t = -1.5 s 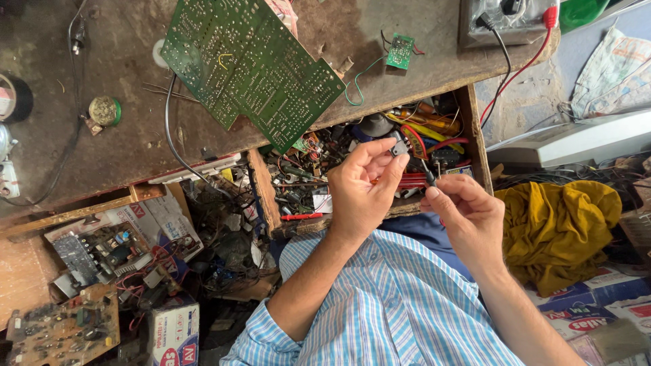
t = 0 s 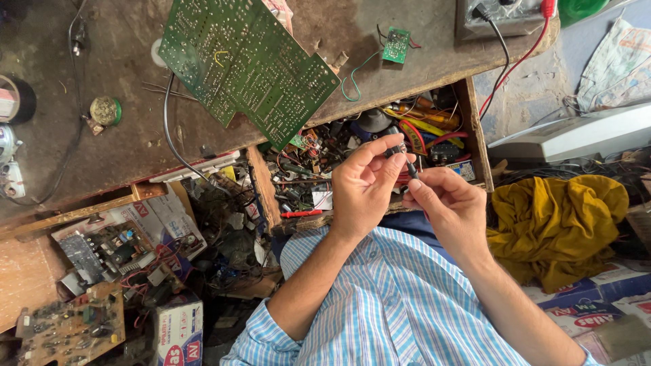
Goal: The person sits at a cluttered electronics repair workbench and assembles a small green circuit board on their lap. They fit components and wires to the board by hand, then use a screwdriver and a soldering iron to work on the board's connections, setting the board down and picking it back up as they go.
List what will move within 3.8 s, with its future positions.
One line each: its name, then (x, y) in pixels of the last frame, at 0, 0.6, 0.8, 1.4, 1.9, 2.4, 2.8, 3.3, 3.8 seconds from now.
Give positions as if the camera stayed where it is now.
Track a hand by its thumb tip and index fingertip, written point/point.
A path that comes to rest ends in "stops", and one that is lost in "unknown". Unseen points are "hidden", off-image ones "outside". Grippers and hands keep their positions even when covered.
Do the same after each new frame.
small black switch component: (396, 150) (381, 148) (394, 154) (399, 158) (403, 159) (406, 160) (406, 158) (408, 160) (410, 165)
multimeter probe with black lead: (413, 172) (405, 187) (411, 192) (414, 195) (413, 198) (416, 199) (415, 197) (414, 199) (412, 203)
multimeter probe with red lead: hidden (506, 153) (431, 162) (435, 169) (435, 170) (434, 166) (433, 165) (441, 168) (441, 172)
left hand: (400, 159)/(401, 136) (389, 155)/(386, 133) (401, 161)/(400, 139) (406, 164)/(405, 143) (410, 166)/(409, 145) (412, 167)/(413, 148) (412, 166)/(411, 145) (414, 168)/(415, 145) (415, 172)/(417, 151)
right hand: (417, 184)/(413, 181) (500, 155)/(512, 139) (446, 171)/(448, 159) (422, 171)/(426, 163) (421, 175)/(424, 164) (432, 170)/(436, 162) (435, 165)/(438, 158) (429, 166)/(432, 159) (428, 170)/(430, 163)

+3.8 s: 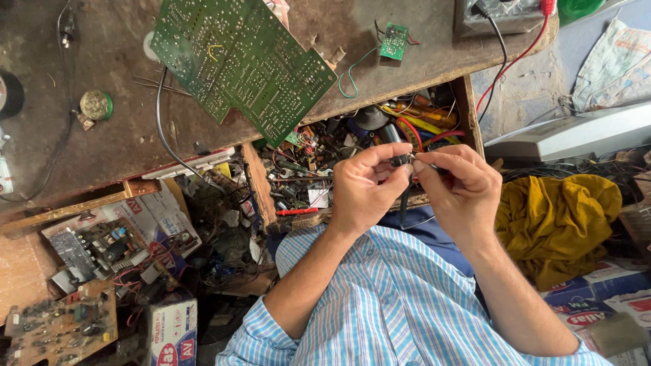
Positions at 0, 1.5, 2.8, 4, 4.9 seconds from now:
multimeter probe with black lead: (404, 199) (405, 200) (412, 191) (425, 185) (454, 156)
multimeter probe with red lead: (433, 167) (437, 166) (450, 162) (446, 137) (405, 186)
left hand: (407, 167)/(409, 146) (412, 169)/(410, 151) (415, 157)/(411, 139) (411, 156)/(408, 141) (402, 158)/(399, 145)
right hand: (421, 165)/(422, 158) (426, 165)/(427, 159) (446, 169)/(445, 164) (418, 171)/(418, 159) (457, 157)/(451, 146)

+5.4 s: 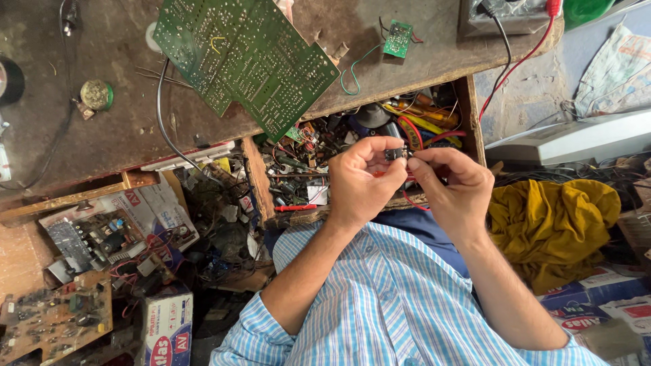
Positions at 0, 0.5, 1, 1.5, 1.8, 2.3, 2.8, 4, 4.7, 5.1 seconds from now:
small black switch component: (396, 154) (400, 154) (405, 156) (399, 153) (403, 156) (406, 159) (390, 153) (408, 160) (389, 136) (346, 129)
multimeter probe with black lead: (419, 156) (423, 157) (428, 158) (426, 154) (427, 159) (429, 161) (424, 185) (445, 177) outside outside
multimeter probe with red lead: (403, 185) (405, 186) (405, 187) (403, 185) (404, 189) (406, 190) (397, 187) hidden (417, 150) (377, 145)
left hand: (402, 159)/(399, 144) (406, 160)/(406, 146) (409, 162)/(411, 148) (405, 159)/(402, 144) (408, 162)/(405, 148) (411, 164)/(408, 152) (398, 161)/(393, 148) (411, 173)/(417, 147) (386, 151)/(398, 127) (342, 146)/(361, 122)
right hand: (415, 162)/(418, 156) (417, 163)/(418, 157) (420, 165)/(419, 159) (424, 158)/(424, 152) (419, 161)/(419, 155) (422, 163)/(421, 159) (410, 192)/(409, 173) (421, 174)/(422, 162) outside outside

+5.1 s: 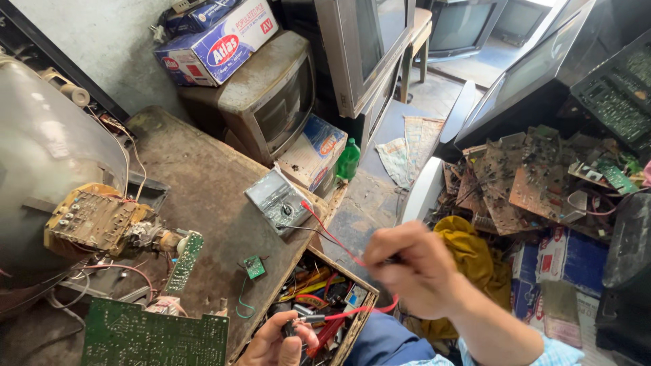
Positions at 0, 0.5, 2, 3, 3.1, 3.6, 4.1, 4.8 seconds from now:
small black switch component: (291, 328) (305, 322) (314, 325) (316, 330) (316, 330) (318, 331) (317, 333) (320, 339)
multimeter probe with black lead: (392, 260) (330, 312) (341, 318) (345, 326) (345, 326) (344, 330) stops
left hand: (297, 340)/(296, 315) (306, 327)/(308, 311) (317, 330)/(319, 312) (319, 335)/(320, 317) (319, 335)/(320, 317) (321, 337)/(321, 318) (320, 337)/(321, 320) (325, 344)/(325, 326)
right hand: (391, 271)/(379, 255) (326, 309)/(314, 305) (331, 327)/(329, 317) (334, 330)/(332, 323) (333, 331)/(332, 324) (332, 337)/(331, 330) stops

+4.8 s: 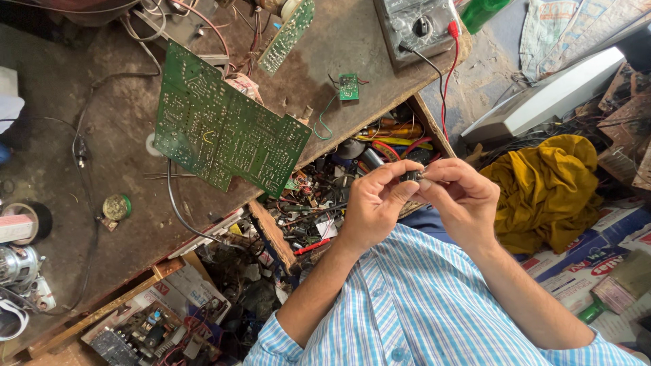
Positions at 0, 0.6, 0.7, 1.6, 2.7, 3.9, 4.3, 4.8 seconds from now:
small black switch component: (411, 177) (411, 169) (402, 166) (388, 153) hidden hidden hidden hidden
multimeter probe with black lead: (439, 183) (435, 170) (431, 165) (420, 150) (533, 148) (420, 179) (454, 180) (480, 212)
multimeter probe with red lead: hidden hidden hidden (419, 176) (522, 152) (393, 171) (431, 170) (459, 204)
small green circuit board with wires: (349, 86) (349, 86) (349, 86) (349, 86) (387, 97) (358, 153) (384, 173) (421, 199)
left hand: (415, 183)/(421, 167) (414, 175)/(419, 160) (406, 171)/(411, 157) (382, 145)/(385, 142) (411, 103)/(394, 81) (346, 163)/(357, 146) (382, 174)/(399, 166) (425, 198)/(443, 210)
right hand: (424, 184)/(426, 178) (431, 171)/(430, 161) (427, 167)/(421, 153) (397, 158)/(391, 162) (518, 156)/(498, 129) (400, 179)/(397, 171) (426, 175)/(419, 162) (455, 206)/(448, 198)

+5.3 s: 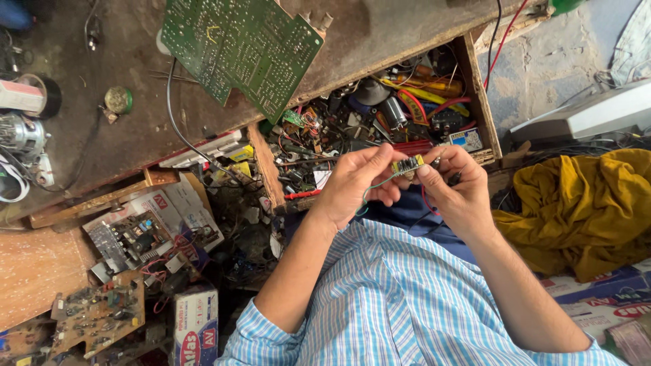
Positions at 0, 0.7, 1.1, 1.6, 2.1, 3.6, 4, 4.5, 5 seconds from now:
multimeter probe with black lead: (453, 179) (436, 143) (491, 112) (464, 145) (416, 165) (398, 155) (400, 156) (391, 163) (389, 148)
multimeter probe with red lead: (433, 166) (422, 136) (475, 95) (428, 121) (389, 144) (370, 152) (373, 144) (363, 152) (363, 138)
small green circuit board with wires: (408, 165) (403, 128) (391, 82) (376, 91) (373, 145) (359, 154) (347, 150) (339, 156) (354, 143)
left hand: (384, 147)/(402, 159) (394, 121)/(396, 120) (374, 66)/(384, 74) (367, 86)/(369, 86) (368, 155)/(365, 144) (367, 182)/(353, 140) (339, 171)/(322, 128) (332, 176)/(312, 133) (345, 159)/(338, 147)
right hand: (422, 166)/(424, 162) (413, 136)/(415, 132) (471, 93)/(487, 84) (425, 137)/(437, 110) (387, 153)/(382, 135) (373, 154)/(361, 137) (377, 146)/(367, 141) (364, 159)/(359, 150) (367, 146)/(360, 138)

